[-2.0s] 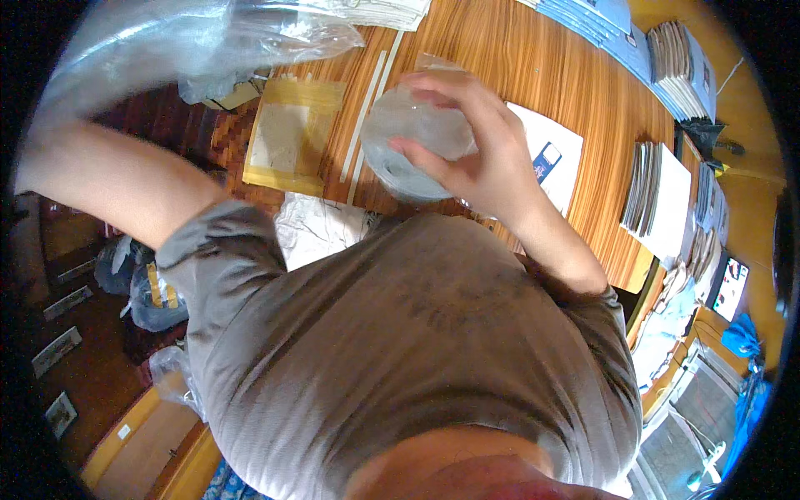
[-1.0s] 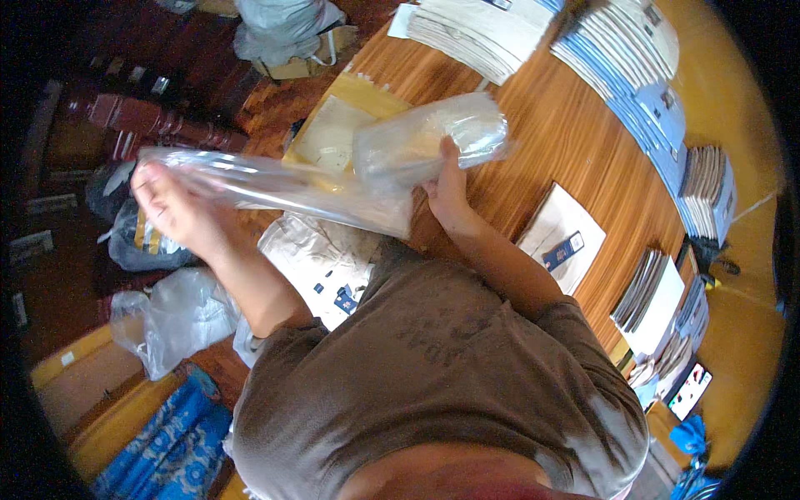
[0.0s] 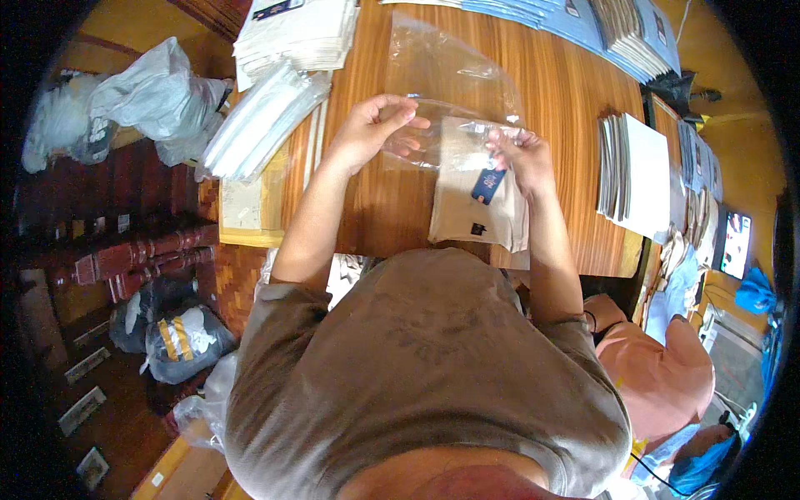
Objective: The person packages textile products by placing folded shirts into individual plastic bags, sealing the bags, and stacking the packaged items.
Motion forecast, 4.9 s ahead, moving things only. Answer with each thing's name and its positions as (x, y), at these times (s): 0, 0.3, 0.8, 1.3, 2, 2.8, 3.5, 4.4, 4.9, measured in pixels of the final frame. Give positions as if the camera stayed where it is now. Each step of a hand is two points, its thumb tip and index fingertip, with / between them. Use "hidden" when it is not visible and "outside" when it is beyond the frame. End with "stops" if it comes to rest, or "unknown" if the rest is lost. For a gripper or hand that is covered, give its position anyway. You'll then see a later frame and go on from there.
clear plastic bag: (450, 94) (458, 117) (490, 79) (498, 79) (477, 79) (477, 119) (471, 175) (452, 146) (459, 157)
folded cream shirt with navy tag: (480, 185) (480, 185) (480, 185) (480, 185) (480, 185) (480, 185) (480, 185) (463, 144) (471, 151)
left hand: (411, 111)/(415, 107) (460, 154)/(462, 161) (430, 79)/(456, 85) (472, 94)/(468, 92) (441, 117)/(431, 114) (428, 169)/(425, 167) (420, 246)/(420, 241) (514, 241)/(518, 221) (471, 213)/(480, 177)
right hand: (492, 132)/(489, 133) (513, 143)/(529, 94) (523, 90)/(519, 94) (532, 111)/(528, 115) (516, 130)/(518, 134) (519, 183)/(520, 185) (515, 246)/(518, 241) (478, 190)/(487, 198) (540, 187)/(522, 186)

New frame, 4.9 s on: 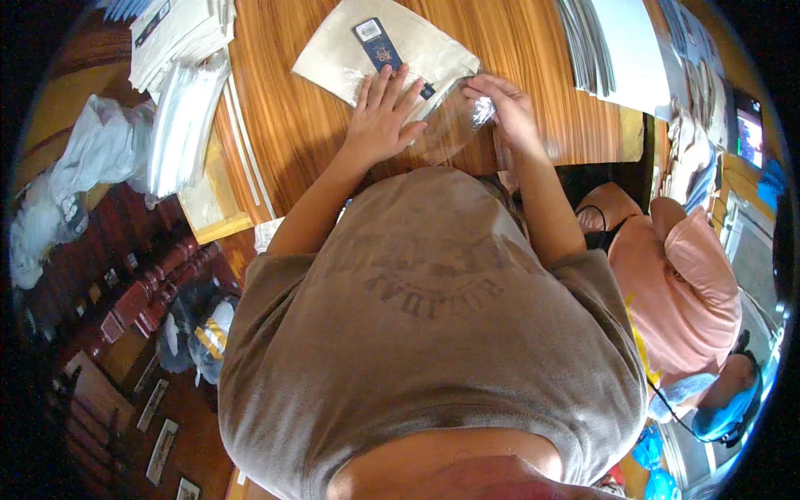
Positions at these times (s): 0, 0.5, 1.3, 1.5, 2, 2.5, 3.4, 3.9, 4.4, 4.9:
clear plastic bag: (390, 69) (393, 66) (389, 94) (389, 100) (374, 55) (344, 90) (351, 77) (360, 88) (352, 88) (390, 128)
folded cream shirt with navy tag: (381, 60) (385, 57) (384, 86) (383, 95) (354, 67) (337, 90) (337, 71) (339, 83) (339, 88) (338, 99)
left hand: (424, 123)/(421, 82) (431, 128)/(427, 82) (425, 174)/(437, 138) (420, 175)/(434, 156) outside (368, 98)/(353, 71) (434, 92)/(439, 68) (434, 96)/(445, 69) (430, 91)/(459, 59) (438, 87)/(460, 62)
right hand: (496, 74)/(478, 78) (504, 93)/(498, 87) (485, 120)/(490, 111) (479, 115)/(484, 106) (444, 166)/(484, 34) (496, 113)/(501, 104) (462, 81)/(451, 66) (450, 98)/(442, 83) (456, 127)/(440, 111) (450, 134)/(440, 126)

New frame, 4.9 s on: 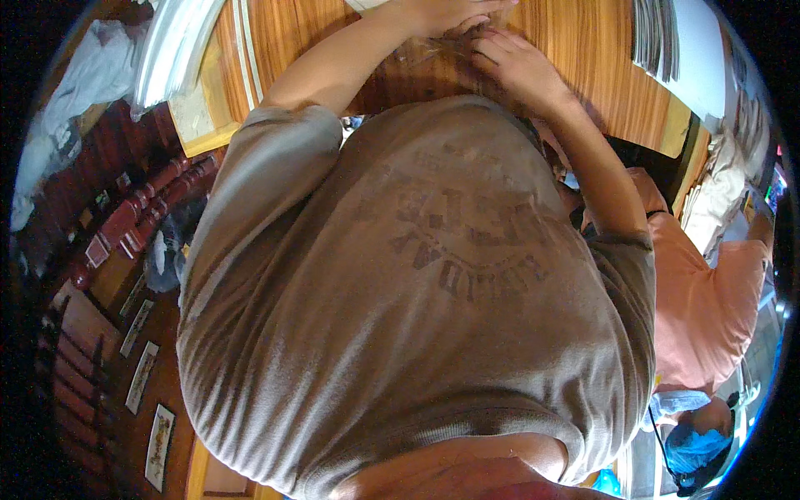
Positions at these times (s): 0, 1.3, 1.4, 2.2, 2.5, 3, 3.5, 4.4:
clear plastic bag: (419, 45) (417, 62) (416, 63) (468, 61) (463, 63) (462, 66) (462, 70) (466, 74)
folded cream shirt with navy tag: (365, 4) hidden hidden (373, 19) stops
left hand: (482, 14)/outside (496, 19)/outside (496, 20)/outside (447, 57)/(486, 46) (452, 65)/(489, 45) (453, 65)/(488, 46) (453, 64)/(488, 49) (459, 70)/(493, 54)
right hand: (488, 64)/(478, 53) (444, 86)/(437, 71) (449, 93)/(437, 78) (452, 100)/(447, 76) (449, 109)/(443, 84) (454, 116)/(445, 86) (454, 117)/(447, 86) (456, 111)/(452, 89)

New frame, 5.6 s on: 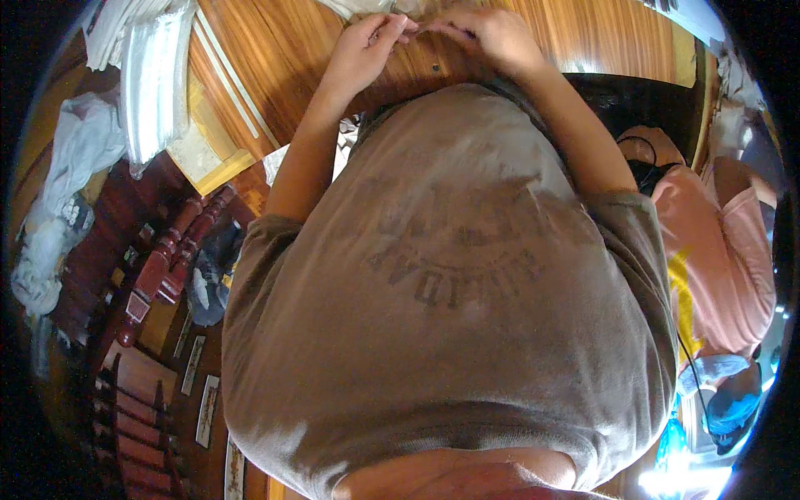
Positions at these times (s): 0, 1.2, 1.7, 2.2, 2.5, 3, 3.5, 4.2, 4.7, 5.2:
clear plastic bag: (388, 6) outside (373, 2) outside outside outside outside outside outside outside
folded cream shirt with navy tag: (362, 6) outside (359, 2) outside outside outside outside outside outside outside
left hand: (415, 30)/(417, 28) (390, 13)/(402, 12) (393, 12)/(406, 11) (396, 60)/(416, 42) (348, 41)/(341, 32) outside outside outside outside outside
right hand: (447, 35)/(437, 16) (421, 12)/(434, 3) (422, 14)/(434, 4) outside outside outside outside outside outside outside

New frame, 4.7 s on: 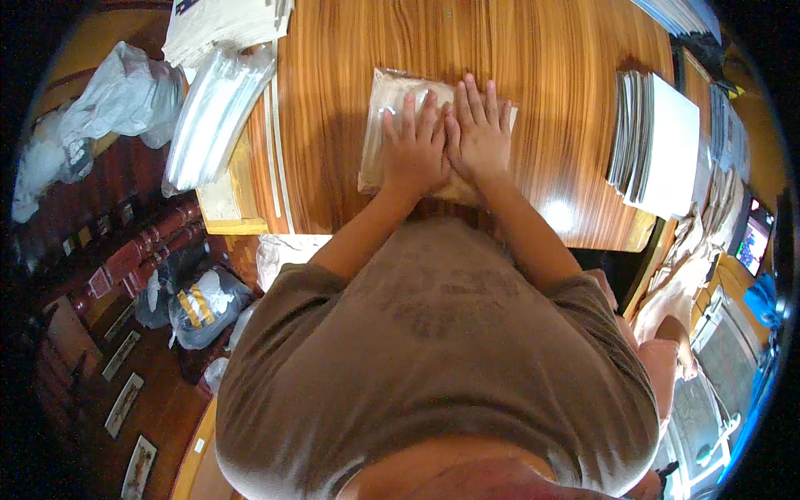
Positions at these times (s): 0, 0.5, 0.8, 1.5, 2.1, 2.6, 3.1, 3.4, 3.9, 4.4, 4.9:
clear plastic bag: (435, 135) (435, 128) (437, 131) (434, 146) (429, 181) (425, 152) (425, 143) (420, 140) (421, 146) (394, 83) (397, 92)
folded cream shirt with navy tag: (435, 135) (435, 128) (437, 131) (434, 146) (429, 181) (425, 152) (425, 143) (420, 140) (421, 146) (394, 83) (397, 92)
left hand: (447, 145)/(444, 110) (445, 145)/(443, 108) (446, 147)/(442, 108) (423, 136)/(429, 101) (385, 144)/(374, 120) (361, 112)/(362, 108) (426, 125)/(415, 90) (431, 124)/(418, 92) (367, 148)/(363, 125) (367, 114)/(326, 92) (359, 109)/(350, 95)
right hand: (450, 118)/(461, 85) (449, 116)/(458, 85) (449, 117)/(457, 85) (432, 127)/(441, 93) (479, 161)/(483, 152) (460, 209)/(451, 194) (418, 116)/(429, 77) (425, 110)/(431, 77) (438, 196)/(439, 157) (466, 122)/(491, 91) (440, 200)/(442, 177)

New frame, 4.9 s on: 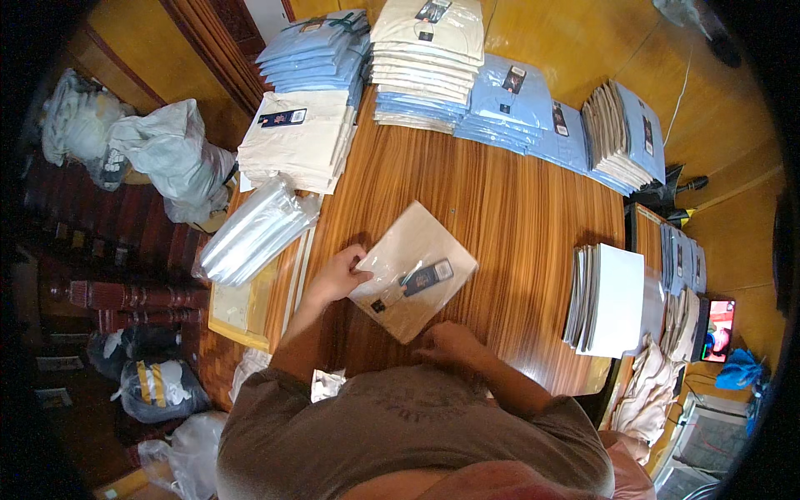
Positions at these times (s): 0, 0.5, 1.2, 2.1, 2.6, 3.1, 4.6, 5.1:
clear plastic bag: (411, 271) (418, 296) (404, 207) (366, 164) (366, 164) (366, 164) hidden hidden
folded cream shirt with navy tag: (411, 271) (418, 296) (404, 207) (366, 164) (366, 164) (366, 164) hidden hidden
folded cream shirt with navy tag: (292, 127) (292, 127) (292, 127) (292, 127) (294, 126) (312, 137) (414, 307) (421, 323)
left hand: (373, 275)/(367, 262) (369, 264)/(346, 240) (354, 307)/(351, 301) (246, 242)/(238, 231) (268, 150)/(254, 146) (327, 151)/(344, 132) (374, 338)/(368, 337) (376, 360)/(370, 356)
right hand: (422, 360)/(426, 342) (451, 300)/(454, 293) (413, 249)/(424, 217) (355, 169)/(358, 168) (320, 124)/(331, 124) (340, 144)/(356, 139) (421, 314)/(432, 312) (459, 359)/(464, 361)

